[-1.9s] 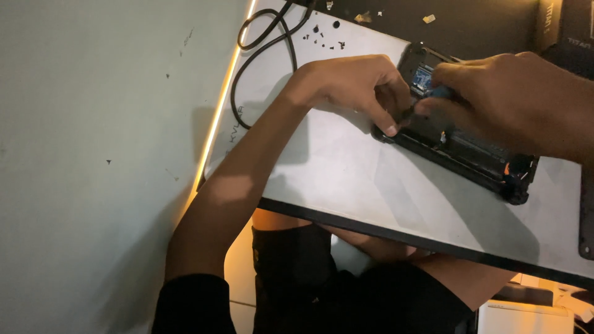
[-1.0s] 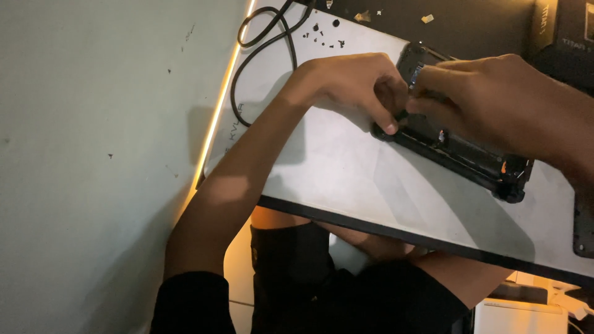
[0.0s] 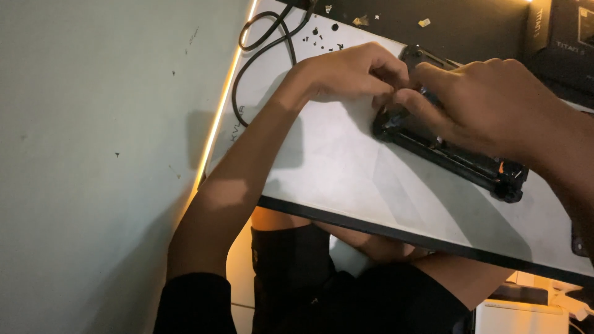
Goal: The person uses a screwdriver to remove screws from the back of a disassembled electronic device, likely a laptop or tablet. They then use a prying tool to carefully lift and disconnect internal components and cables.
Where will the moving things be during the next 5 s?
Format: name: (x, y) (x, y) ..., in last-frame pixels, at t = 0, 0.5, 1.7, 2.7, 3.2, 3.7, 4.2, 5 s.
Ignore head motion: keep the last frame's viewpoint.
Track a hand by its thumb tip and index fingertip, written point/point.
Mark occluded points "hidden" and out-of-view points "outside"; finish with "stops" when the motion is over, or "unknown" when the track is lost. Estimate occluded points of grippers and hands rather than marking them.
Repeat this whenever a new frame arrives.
blue and black screwdriver: (408, 107) (415, 101) (413, 100) (416, 104) (420, 112) (417, 129) (408, 154) (409, 153)
left hand: (391, 100)/(397, 106) (384, 102)/(393, 109) (374, 126)/(377, 126) (369, 122)/(382, 128) (368, 122)/(380, 130) (368, 125)/(377, 132) (369, 124)/(375, 136) (372, 123)/(371, 127)
right hand: (407, 103)/(423, 92) (414, 116)/(407, 98) (426, 95)/(422, 82) (406, 116)/(415, 98) (427, 112)/(427, 100) (426, 132)/(426, 125) (413, 163)/(412, 158) (417, 150)/(405, 150)

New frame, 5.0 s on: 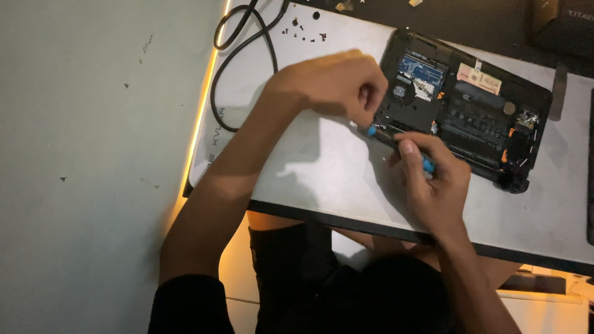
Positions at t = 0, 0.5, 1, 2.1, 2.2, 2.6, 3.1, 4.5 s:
blue and black screwdriver: (401, 147) (523, 47) hidden outside outside (585, 173) (583, 179) (569, 174)
left hand: (361, 117)/(360, 121) (298, 49)/(305, 53) (355, 49)/(374, 52) (527, 187)/(536, 176) (527, 186)/(536, 176) (525, 187)/(535, 174) (544, 173)/(538, 182) (574, 186)/(554, 181)
right hand: (408, 144)/(397, 143) (538, 47)/(540, 32) unknown

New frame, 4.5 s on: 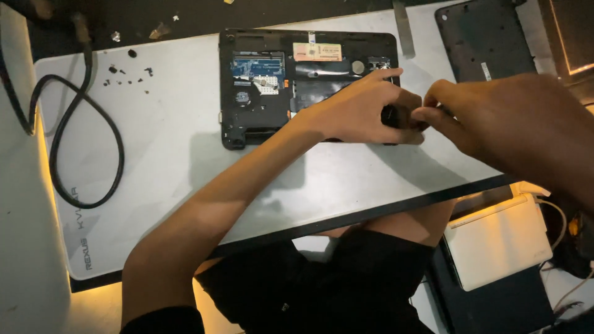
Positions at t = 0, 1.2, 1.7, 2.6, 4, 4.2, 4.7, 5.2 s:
blue and black screwdriver: (425, 119) (435, 118) (434, 120) (436, 122) stops
left hand: (421, 135)/(410, 134) (398, 138)/(403, 134) (397, 138)/(399, 133) (400, 143)/(422, 123) (400, 135)/(399, 136) stops
right hand: (425, 124)/(447, 111) (433, 127)/(436, 101) (429, 128)/(439, 105) (438, 123)/(437, 108) (446, 131)/(443, 114) (448, 129)/(449, 117) (447, 133)/(442, 121) (442, 128)/(437, 109)

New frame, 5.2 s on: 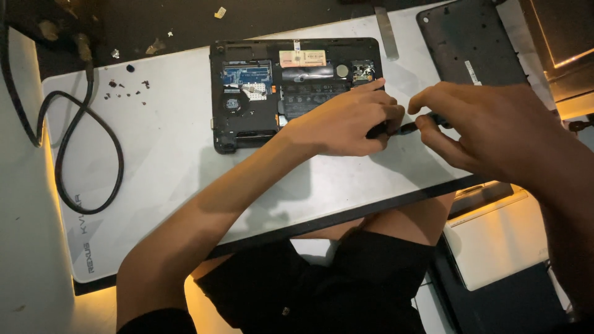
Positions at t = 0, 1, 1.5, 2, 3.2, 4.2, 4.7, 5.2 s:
blue and black screwdriver: (420, 123) (425, 116) (389, 56) (363, 14) (355, 29) (346, 34) (369, 22) (364, 35)
opened black laptop: (297, 94) (297, 94) (297, 94) (297, 94) (298, 106) stops
left hand: (385, 134)/(388, 135) (396, 130)/(384, 126) (116, 94)/(117, 97) (110, 90)/(123, 90) (243, 82)/(229, 67) (267, 84)/(245, 66) (216, 75)/(205, 66) (201, 78)/(202, 88)
right hand: (423, 125)/(418, 107) (435, 111)/(434, 101) unknown

